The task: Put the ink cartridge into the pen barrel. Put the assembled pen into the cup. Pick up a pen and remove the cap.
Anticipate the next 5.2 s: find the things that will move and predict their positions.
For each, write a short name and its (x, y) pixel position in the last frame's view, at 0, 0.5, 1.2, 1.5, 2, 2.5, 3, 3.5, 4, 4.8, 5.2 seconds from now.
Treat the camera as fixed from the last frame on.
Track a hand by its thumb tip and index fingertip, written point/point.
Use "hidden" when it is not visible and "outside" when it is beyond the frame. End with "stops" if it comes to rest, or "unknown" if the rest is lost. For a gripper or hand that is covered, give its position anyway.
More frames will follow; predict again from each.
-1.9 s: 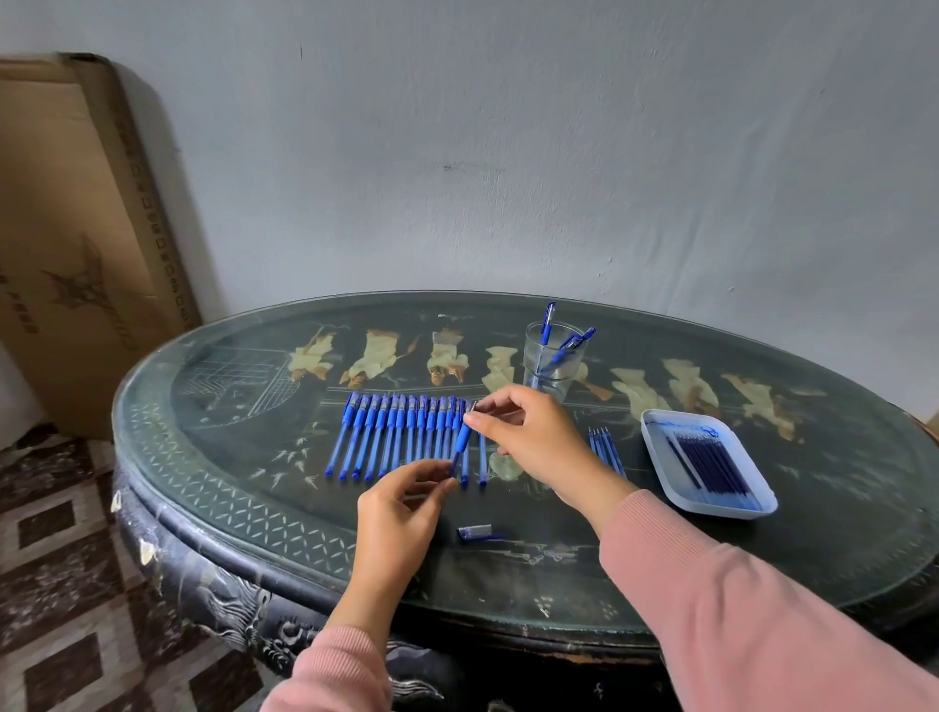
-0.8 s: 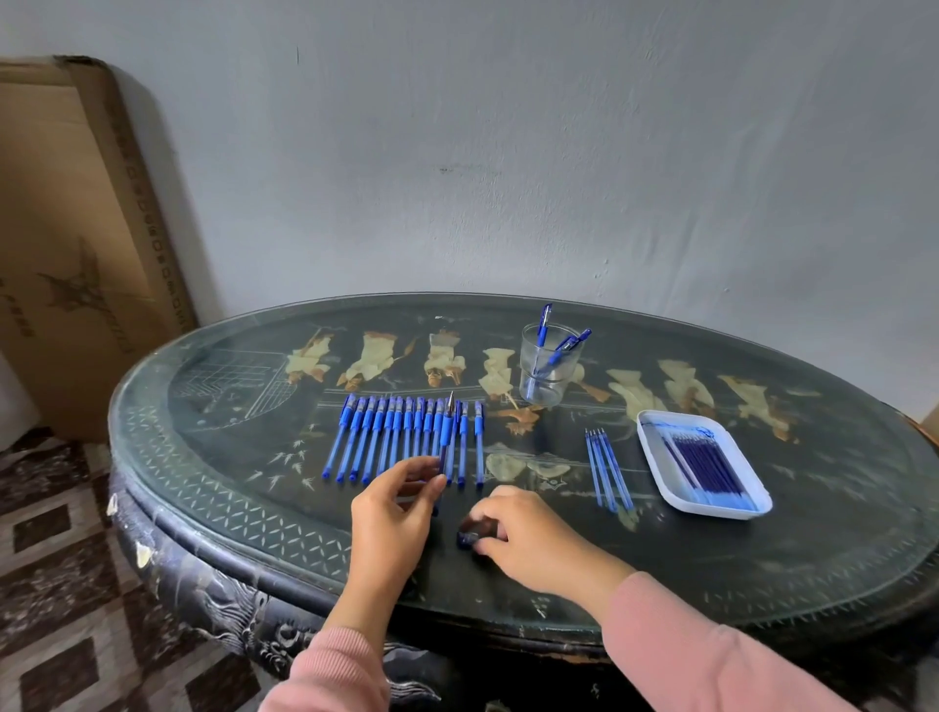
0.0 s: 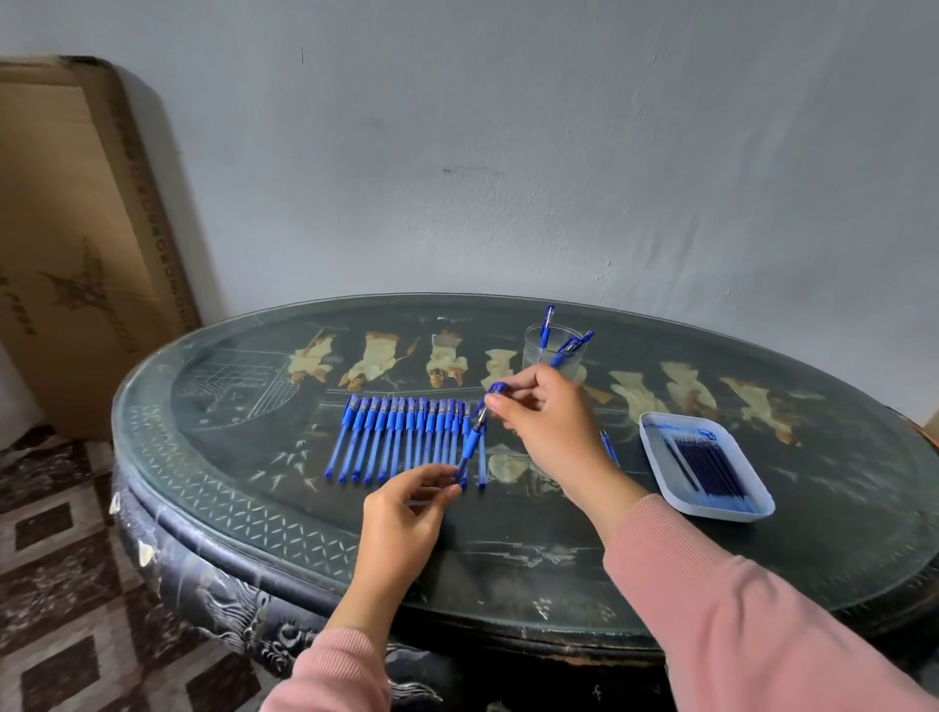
blue pen with rubber grip: (468, 448) (469, 450) (482, 449) (571, 371) (566, 340) (550, 360) (552, 360) (552, 360) hidden hidden hidden
clear pen cap with blue clip: (494, 392) (488, 413) (503, 417) (617, 338) (593, 302) (578, 332) hidden hidden hidden hidden hidden
blue pen with rubber grip: (483, 448) (483, 448) (483, 448) (483, 448) (483, 448) (483, 448) (479, 438) (497, 427) (530, 513) (581, 520) (569, 520)
clear pen cap with blue clip: (481, 409) (481, 409) (481, 409) (481, 409) (481, 409) (481, 409) (480, 408) (487, 402) (474, 496) (458, 494) (450, 485)
left hand: (457, 497)/(459, 477) (451, 498)/(454, 480) (460, 495)/(461, 480) (463, 493)/(460, 493) (464, 492)/(459, 505) (464, 492)/(460, 503) (455, 493)/(460, 482) (450, 490)/(455, 482) (482, 509)/(484, 480) (458, 489)/(466, 497) (449, 491)/(449, 486)
right hand: (490, 401)/(497, 393) (480, 424)/(492, 417) (495, 430)/(501, 423) (610, 345)/(629, 331) (587, 306)/(599, 305) (585, 343)/(580, 336) (480, 440)/(494, 446) (501, 446)/(502, 460) (544, 522)/(536, 516) (542, 520)/(547, 516) (535, 517)/(539, 518)

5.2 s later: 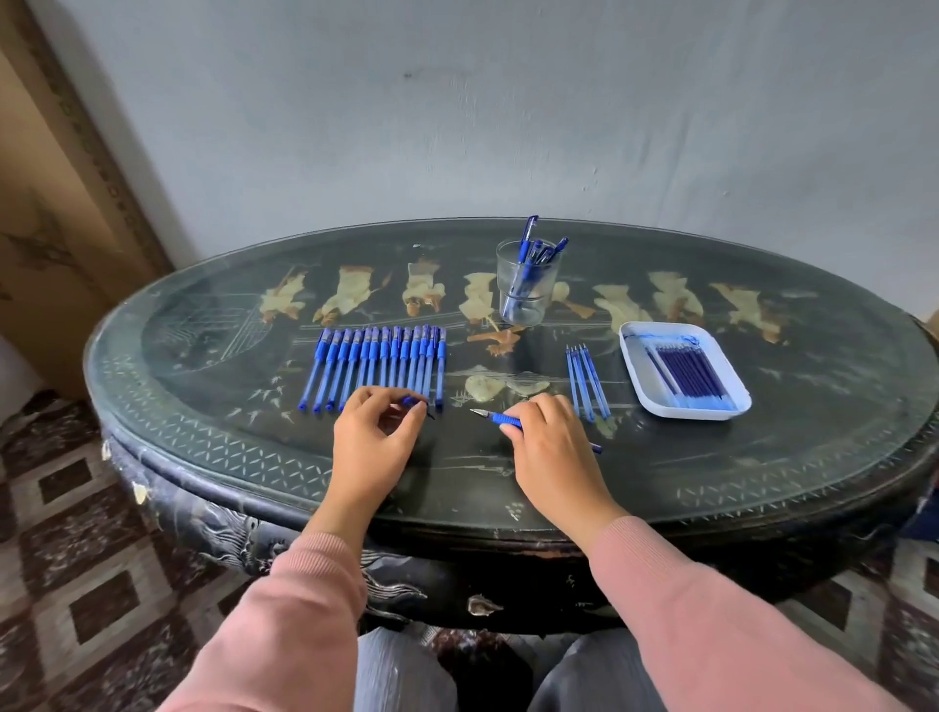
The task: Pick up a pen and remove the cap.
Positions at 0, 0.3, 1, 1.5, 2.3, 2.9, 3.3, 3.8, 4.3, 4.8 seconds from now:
clear pen cap with blue clip: (414, 404) (436, 427) stops
small silver pen tip cone: (480, 413) (485, 407) (479, 416) (473, 426) (475, 418) (474, 421) (472, 415) (425, 402) (407, 417) (417, 433)
left hand: (420, 412)/(420, 407) (441, 435)/(440, 427) (462, 433)/(458, 402) (468, 420)/(467, 433) (473, 424)/(477, 413) (469, 419)/(468, 428) (472, 410)/(471, 431) (431, 402)/(433, 420) (400, 426)/(409, 416) (417, 440)/(412, 419)
right hand: (509, 431)/(513, 431) (511, 429)/(517, 428) (510, 434)/(507, 423) (499, 436)/(494, 429) (506, 429)/(496, 420) (499, 433)/(494, 424) (519, 449)/(487, 413) (520, 443)/(493, 414) (531, 437)/(507, 403) (526, 433)/(504, 399)

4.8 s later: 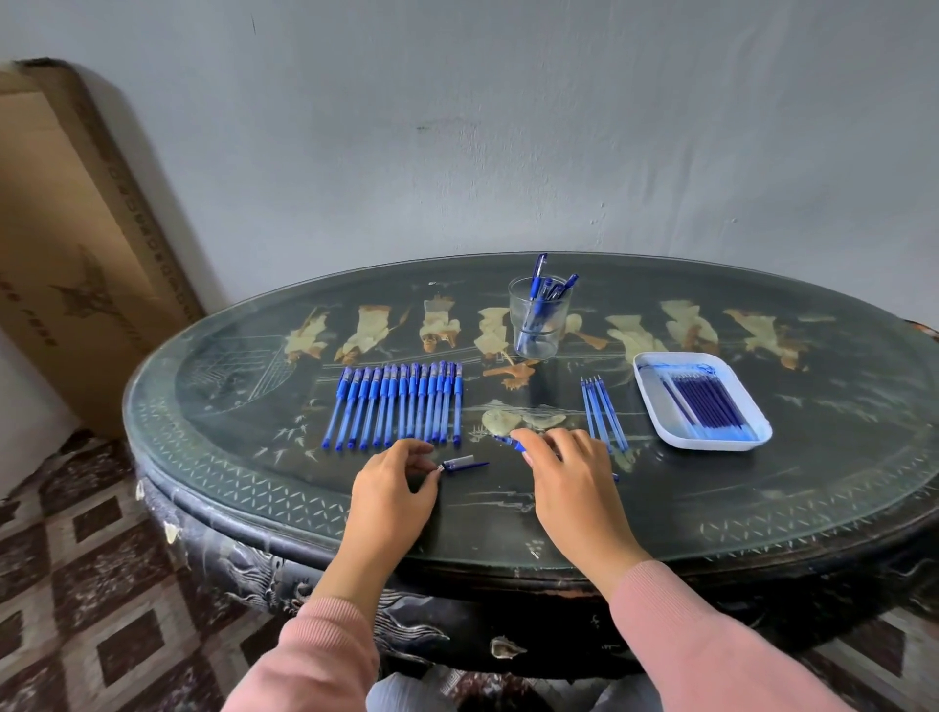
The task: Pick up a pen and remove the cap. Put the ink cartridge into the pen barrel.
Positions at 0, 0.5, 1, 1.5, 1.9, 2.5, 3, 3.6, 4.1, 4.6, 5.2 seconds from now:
blue pen with rubber grip: (544, 454) (543, 457) (538, 432) (523, 439) (502, 434) (373, 415) (376, 414) (387, 410) (387, 413) (390, 412) (398, 413)
small silver pen tip cone: (436, 470) (434, 468) (424, 474) (413, 480) stops
light blue ink cartridge: (497, 439) (499, 439) (544, 375) (536, 398) (624, 305) (590, 440) (575, 413) stops
dark blue ink cartridge: hidden hidden hidden hidden hidden hidden hidden hidden hidden (676, 392) (648, 315)
left hand: (436, 476)/(431, 456) (436, 477)/(429, 455) (524, 481)/(502, 440) (521, 484)/(518, 465) (501, 472)/(496, 455) (386, 427)/(378, 423) (390, 432)/(382, 424) (398, 434)/(389, 424) (398, 434)/(390, 427) (402, 436)/(393, 429) (406, 438)/(399, 429)
right hand: (544, 468)/(521, 434) (540, 469)/(519, 435) (539, 409)/(537, 391) (539, 388)/(539, 386) (672, 253)/(669, 251) (578, 396)/(577, 397) (572, 381)/(582, 388) (576, 384)/(577, 387) (598, 357)/(593, 364) (695, 417)/(688, 417) (650, 342)/(641, 354)

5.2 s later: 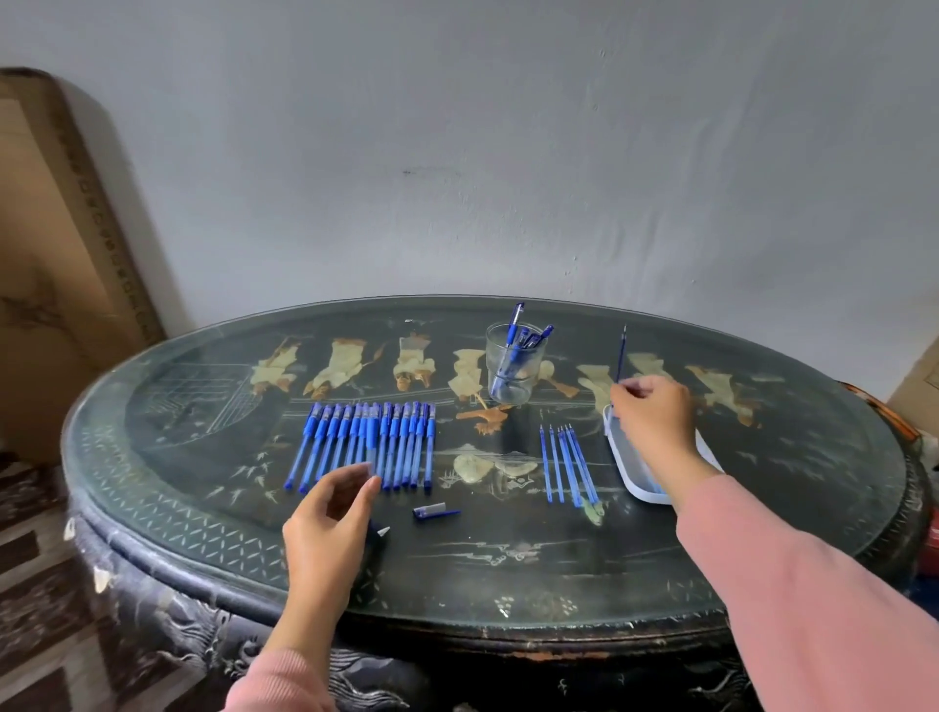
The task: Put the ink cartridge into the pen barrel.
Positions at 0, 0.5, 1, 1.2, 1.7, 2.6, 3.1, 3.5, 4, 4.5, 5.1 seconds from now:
blue pen with rubber grip: (370, 457) (383, 462) (385, 464) (388, 464) (368, 457) (377, 457) (396, 461) (398, 462) (400, 463) (399, 463) (393, 457)
small silver pen tip cone: (383, 531) (383, 531) (383, 531) (383, 531) (383, 531) (432, 448) (419, 413) (423, 412) (418, 427) (417, 425) (402, 417)
dark blue ink cartridge: (619, 370) (456, 374) (450, 375) (442, 370) (376, 416) (388, 412) (419, 422) (421, 424) hidden hidden hidden
left hand: (376, 483)/(370, 474) (378, 491)/(380, 476) (378, 492)/(380, 476) (379, 493)/(382, 476) (369, 487)/(368, 470) (375, 488)/(373, 473) (385, 497)/(390, 477) stops
right hand: (621, 396)/(612, 408) (451, 386)/(451, 384) (444, 386)/(448, 386) (430, 386)/(436, 385) (405, 448)/(393, 445) (443, 456)/(448, 459) (429, 410)/(419, 407) (432, 406)/(421, 408) (411, 430)/(438, 441) (413, 433)/(424, 433) (410, 421)/(403, 417)

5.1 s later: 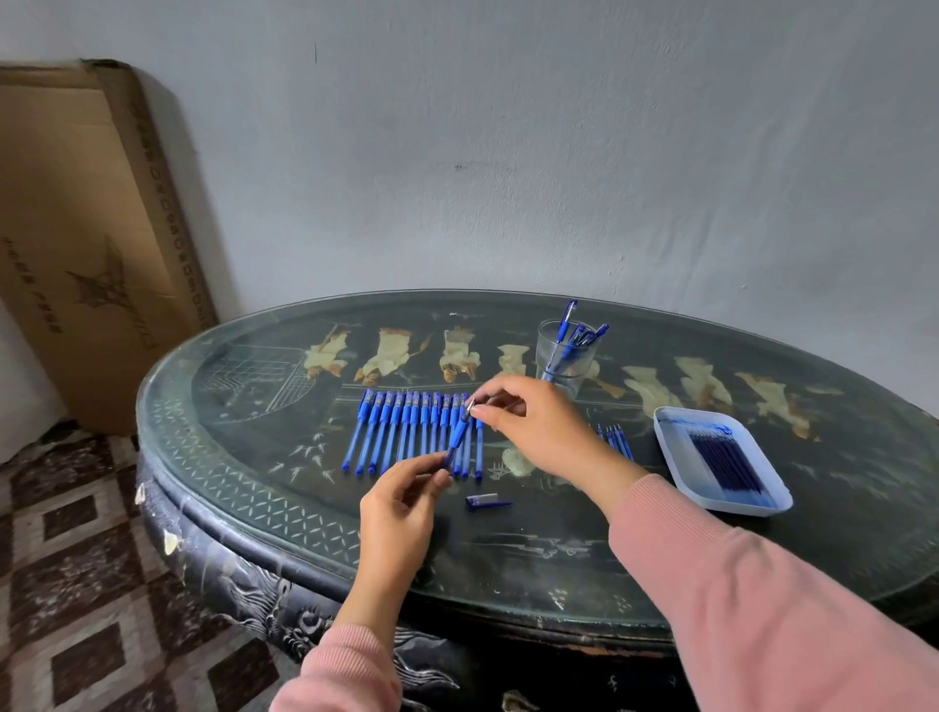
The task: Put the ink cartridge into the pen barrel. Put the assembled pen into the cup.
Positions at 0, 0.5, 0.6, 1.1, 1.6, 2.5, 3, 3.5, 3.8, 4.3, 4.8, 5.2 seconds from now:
blue pen with rubber grip: (453, 445) (449, 443) (448, 444) (450, 442) (455, 444) (460, 444) (462, 442) (465, 447) (461, 439) (580, 330) (592, 333) (567, 354)
clear pen cap with blue clip: (484, 501) (484, 501) (484, 501) (484, 501) (484, 501) (501, 375) (481, 400) (484, 407) (476, 401) (620, 287) (631, 292) (595, 325)
right hand: (473, 410)/(466, 406) (460, 399)/(454, 387) (459, 402)/(448, 398) (458, 401)/(453, 392) (465, 405)/(462, 405) (495, 380)/(504, 373) (469, 411)/(478, 402) (470, 422)/(481, 421) (463, 415)/(471, 413) (605, 304)/(628, 286) (633, 290)/(647, 295) (605, 329)/(597, 328)

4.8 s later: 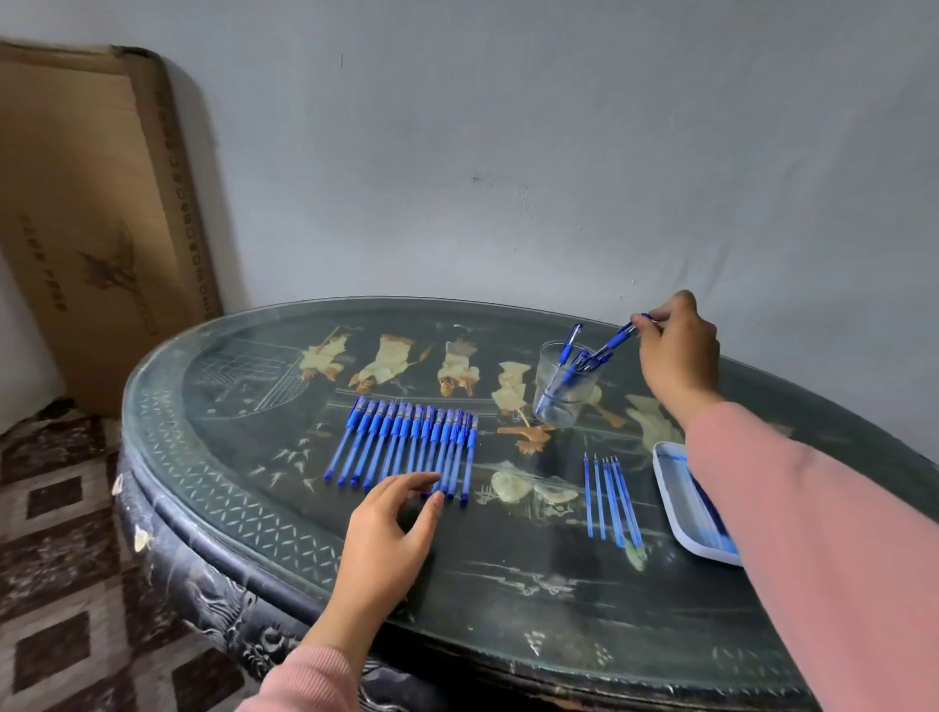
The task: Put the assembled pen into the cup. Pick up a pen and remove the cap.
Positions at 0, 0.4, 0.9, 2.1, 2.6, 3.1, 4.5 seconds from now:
blue pen with rubber grip: (596, 360) (568, 379) (569, 378) (568, 378) hidden hidden hidden
clear pen cap with blue clip: (638, 321) (598, 352) (599, 349) hidden hidden hidden hidden
blue pen with rubber grip: (469, 458) (469, 458) (469, 458) (505, 448) (505, 538) (508, 545) (515, 547)
clear pen cap with blue clip: (474, 421) (474, 421) (474, 421) (491, 404) (452, 523) (459, 531) (457, 538)
left hand: (437, 500)/(441, 483) (439, 504)/(443, 487) (434, 504)/(440, 487) (430, 502)/(436, 486) (458, 530)/(469, 516) (473, 547)/(480, 528) (467, 526)/(468, 548)
right hand: (641, 320)/(655, 325) (609, 357)/(601, 355) (606, 366)/(603, 349) (505, 459)/(511, 465) (528, 566)/(519, 552) (494, 548)/(485, 532) (504, 546)/(495, 535)

